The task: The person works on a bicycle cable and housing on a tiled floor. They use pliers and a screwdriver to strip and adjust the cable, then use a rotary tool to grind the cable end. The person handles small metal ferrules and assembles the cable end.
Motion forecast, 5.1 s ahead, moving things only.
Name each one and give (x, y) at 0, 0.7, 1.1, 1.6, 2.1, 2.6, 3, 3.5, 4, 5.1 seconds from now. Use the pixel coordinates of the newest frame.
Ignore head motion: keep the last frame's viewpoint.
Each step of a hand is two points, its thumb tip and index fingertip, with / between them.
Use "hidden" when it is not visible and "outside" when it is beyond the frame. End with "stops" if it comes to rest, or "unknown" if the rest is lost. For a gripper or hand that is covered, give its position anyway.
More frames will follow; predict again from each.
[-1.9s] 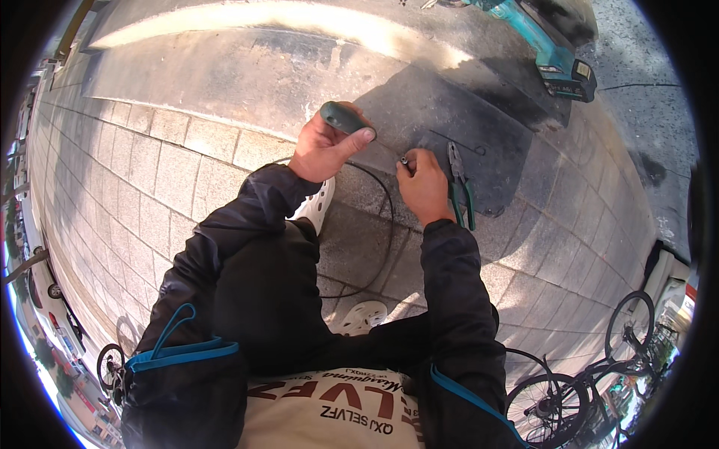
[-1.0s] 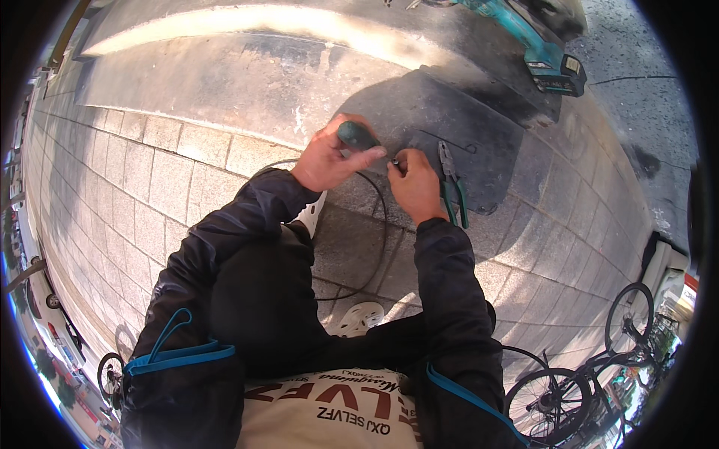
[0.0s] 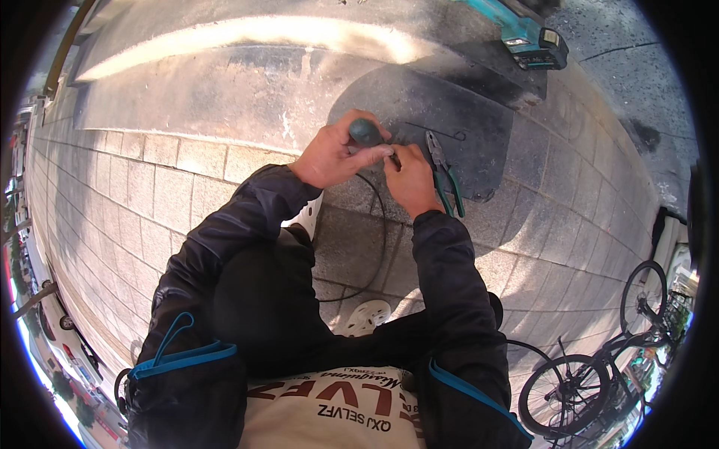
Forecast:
green-handled screwdriver: (368, 136) (385, 142) (377, 136) (383, 131) (379, 138) (385, 141) (396, 141) (370, 139) (353, 140) (437, 226)
green-handled pliers: (443, 171) (443, 171) (443, 171) (443, 171) (443, 171) (443, 171) (451, 166) (453, 141) (443, 143) (443, 143)
small metal ferrule: (393, 158) (397, 164) (390, 162) (392, 161) (394, 163) (394, 168) (394, 172) (393, 177) (394, 171) (388, 165)
left hand: (385, 154)/(379, 128) (395, 161)/(394, 137) (389, 156)/(387, 136) (392, 152)/(390, 131) (392, 156)/(391, 136) (398, 159)/(397, 137) (403, 162)/(401, 140) (381, 156)/(381, 139) (368, 158)/(366, 147) (381, 171)/(392, 163)
right hand: (389, 158)/(392, 150) (391, 162)/(391, 151) (386, 162)/(386, 151) (387, 162)/(389, 154) (389, 161)/(392, 153) (408, 179)/(431, 152) (445, 200)/(465, 177) (446, 179)/(469, 157) (394, 172)/(399, 163) (452, 250)/(439, 241)

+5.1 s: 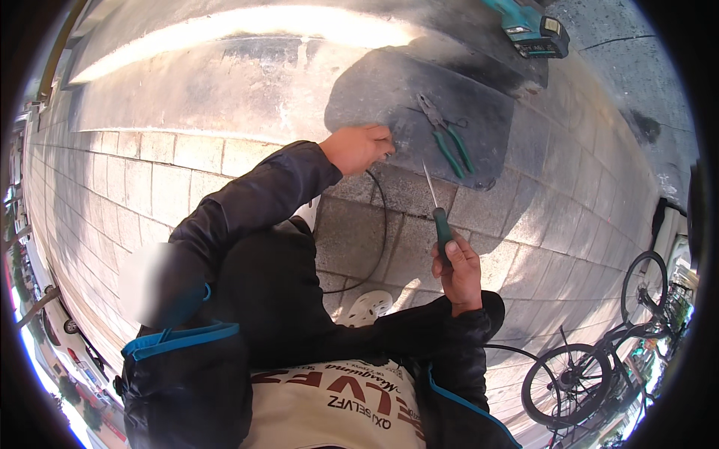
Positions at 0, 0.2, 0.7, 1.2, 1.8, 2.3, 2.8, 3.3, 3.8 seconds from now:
green-handled screwdriver: (439, 216) (430, 211) (429, 188) (431, 184) (432, 162) (421, 164) (420, 170) (428, 156) (410, 184)
small metal ferrule: (389, 155) (388, 151) (389, 147) (385, 145) (386, 147) (383, 144) (384, 145) (377, 141) (383, 133)
left hand: (382, 161)/(393, 152) (383, 155)/(390, 148) (381, 152)/(388, 144) (383, 154)/(389, 146) (381, 154)/(388, 147) (383, 155)/(388, 149) (383, 154)/(388, 149) (381, 147)/(390, 135) (381, 167)/(376, 175)
right hand: (454, 240)/(441, 231) (436, 233)/(432, 226) (437, 204)/(442, 196) (440, 199)/(444, 190) (444, 170)/(452, 164) (429, 175)/(442, 174) (429, 175)/(437, 189) (433, 155)/(437, 149) (426, 191)/(416, 196)

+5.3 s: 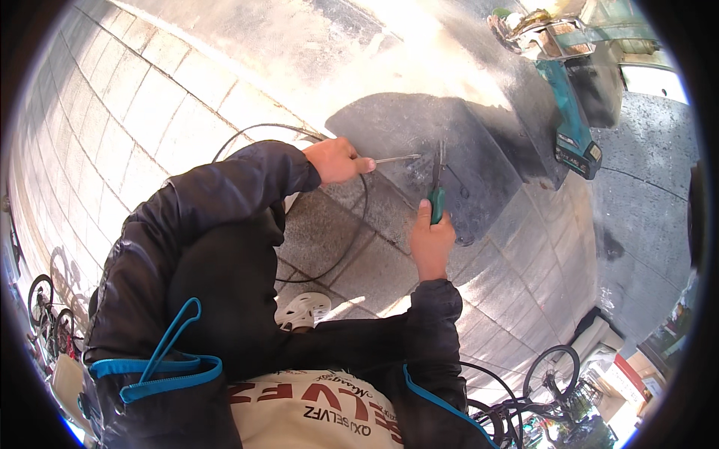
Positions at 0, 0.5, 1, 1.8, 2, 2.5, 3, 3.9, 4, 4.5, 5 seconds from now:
green-handled screwdriver: (365, 164) (367, 162) (365, 160) (365, 161) (364, 160) (363, 168) (359, 168) (387, 106) stops
green-handled pliers: (437, 191) (423, 195) (428, 197) (418, 190) (415, 193) (418, 200) (417, 205) (459, 189) (467, 198) stops
small metal ferrule: (415, 157) (415, 157) (415, 157) (415, 157) (415, 157) (415, 157) (415, 157) (434, 190) (437, 195) (453, 224) (452, 258)
left hand: (374, 163)/(345, 175) (377, 158)/(347, 169) (373, 163)/(344, 172) (374, 160)/(343, 173) (374, 161)/(341, 174) (375, 164)/(343, 179) (368, 164)/(340, 187) (417, 151)/(412, 138) (429, 163)/(417, 159) (479, 227)/(456, 240) (462, 242)/(459, 260)
right hand: (424, 200)/(427, 218) (423, 201)/(427, 215) (416, 203)/(421, 211) (409, 215)/(416, 223) (414, 213)/(417, 217) (408, 227)/(411, 235) (411, 230)/(411, 229) (451, 202)/(468, 195) (442, 211)/(457, 200) (451, 250)/(471, 235) (447, 266)/(467, 265)

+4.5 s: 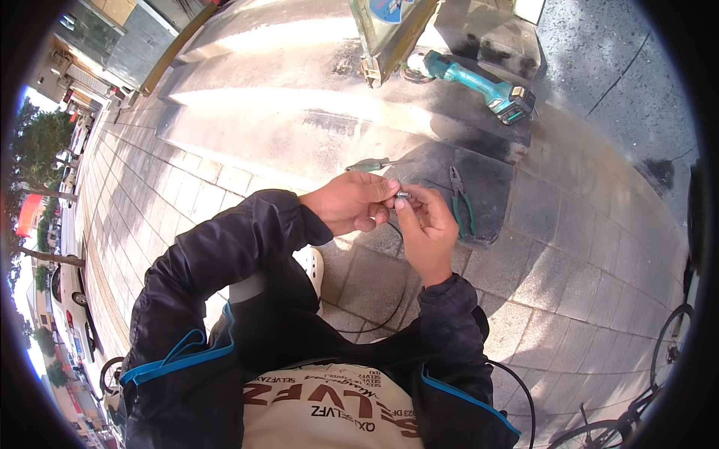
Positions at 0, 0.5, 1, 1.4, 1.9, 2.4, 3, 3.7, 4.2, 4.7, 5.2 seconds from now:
small metal ferrule: (402, 195) (431, 225) (404, 213) (326, 129) (322, 138) (318, 149) (353, 182) (356, 188) (355, 193) (352, 188) (344, 189)
black bicycle cable housing: (400, 236) (400, 236) (400, 236) (400, 236) (400, 236) (406, 241) (392, 213) (397, 220) (380, 210) (400, 226) (398, 227)
left hand: (397, 179)/(399, 198) (424, 208)/(432, 222) (400, 200)/(402, 217) (315, 122)/(323, 130) (310, 125)/(309, 131) (311, 143)/(327, 154) (341, 163)/(353, 174) (347, 175)/(356, 180) (347, 183)/(353, 183) (349, 190)/(361, 181) (338, 178)/(352, 177)
right hand: (397, 204)/(403, 189) (426, 231)/(436, 221) (404, 222)/(412, 211) (429, 236)/(439, 230) (374, 334)/(374, 330) (333, 339)/(335, 338) (367, 218)/(374, 207) (357, 215)/(363, 204) (359, 215)/(361, 204) (358, 216)/(362, 201) (353, 214)/(355, 203)

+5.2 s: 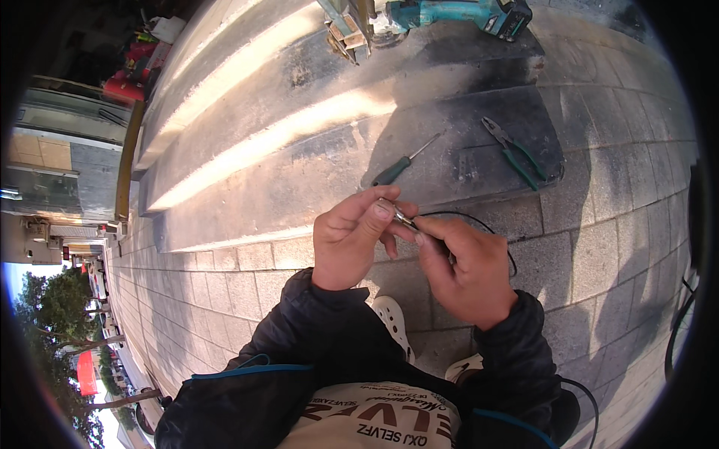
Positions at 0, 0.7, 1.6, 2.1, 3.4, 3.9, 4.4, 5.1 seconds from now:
small metal ferrule: (394, 211) (390, 220) (399, 218) (414, 212) (409, 212) (413, 210) (428, 203) (415, 190)
black bicycle cable housing: (470, 218) (468, 221) (442, 242) (450, 238) (442, 237) (439, 239) (450, 228) (449, 216)
left hand: (382, 203)/(396, 190) (374, 209)/(389, 202) (383, 203)/(400, 204) (396, 204)/(410, 190) (394, 201)/(397, 195) (400, 195)/(404, 193) (412, 188)/(422, 184) (402, 176)/(419, 184)
right hand: (428, 239)/(425, 223) (416, 242)/(416, 230) (418, 240)/(418, 226) (429, 234)/(429, 229) (423, 234)/(419, 231) (423, 232)/(426, 222) (438, 222)/(434, 218) (453, 214)/(447, 212)

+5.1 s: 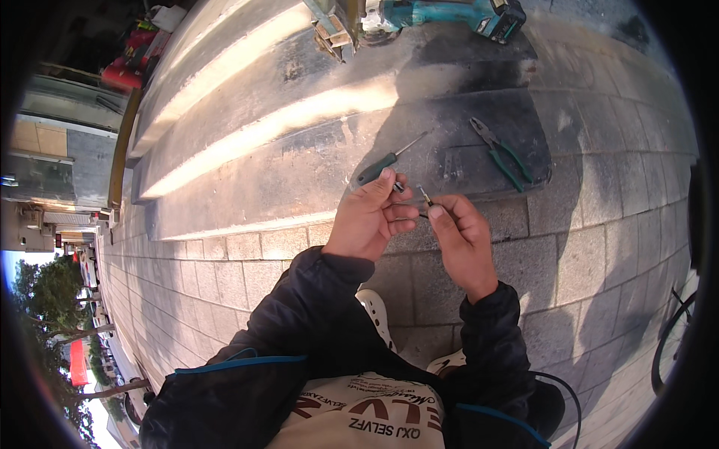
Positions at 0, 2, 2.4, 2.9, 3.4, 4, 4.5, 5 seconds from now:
small metal ferrule: (398, 186) (441, 173) stops
black bicycle cable housing: (431, 213) (446, 239) (356, 216) (352, 210) (357, 210) (373, 214) stops
left hand: (385, 172)/(402, 180) (424, 199)/(445, 206) (435, 208)/(450, 218) (428, 195)/(448, 203) (447, 211)/(468, 226) (465, 233)/(477, 246) (465, 238)/(478, 252) (466, 240)/(481, 228)
right hand: (434, 211)/(428, 209) (467, 214)/(456, 221) (485, 136)/(490, 132) (452, 127)/(450, 136) (473, 176)/(468, 184) (495, 211)/(487, 211) stops

